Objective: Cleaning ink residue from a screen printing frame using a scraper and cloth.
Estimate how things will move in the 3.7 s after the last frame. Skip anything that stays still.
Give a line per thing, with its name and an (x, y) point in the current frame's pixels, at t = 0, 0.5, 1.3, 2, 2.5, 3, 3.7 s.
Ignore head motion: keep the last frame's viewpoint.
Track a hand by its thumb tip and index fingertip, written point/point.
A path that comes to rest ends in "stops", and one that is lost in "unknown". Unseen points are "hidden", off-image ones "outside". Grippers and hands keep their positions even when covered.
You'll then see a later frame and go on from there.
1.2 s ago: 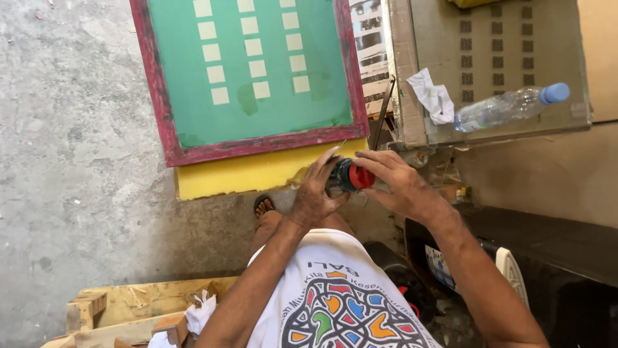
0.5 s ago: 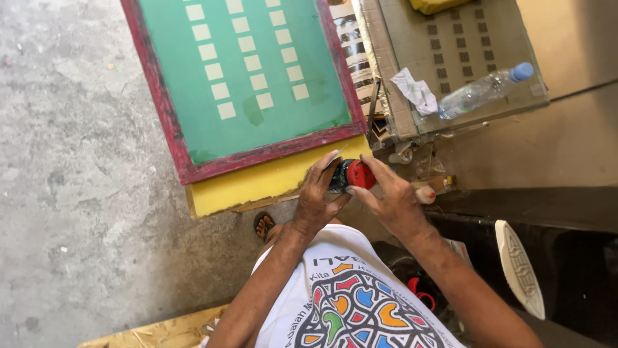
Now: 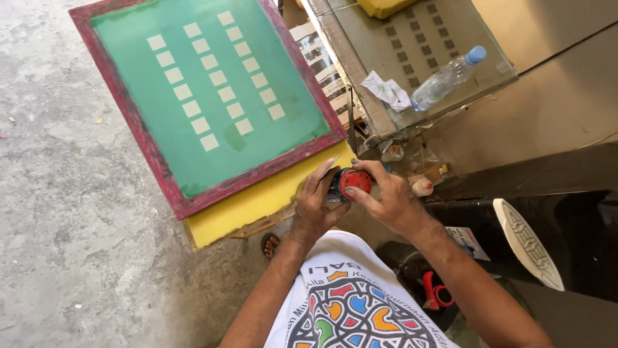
small dark bottle with red cap: (348, 184) (355, 184) (407, 38) (389, 49) (384, 52) stops
small white scraper card: (328, 164) (342, 161) (356, 84) (364, 42) stops
left hand: (347, 204)/(336, 169) (344, 201)/(340, 169) (361, 83)/(355, 59) (353, 64)/(347, 62) (263, 239)/(262, 245) (189, 310)/(193, 313) (142, 239)/(161, 238)
right hand: (352, 189)/(359, 163) (341, 194)/(356, 169) (382, 64)/(397, 32) (372, 73)/(391, 36) (369, 188)/(372, 185) unknown

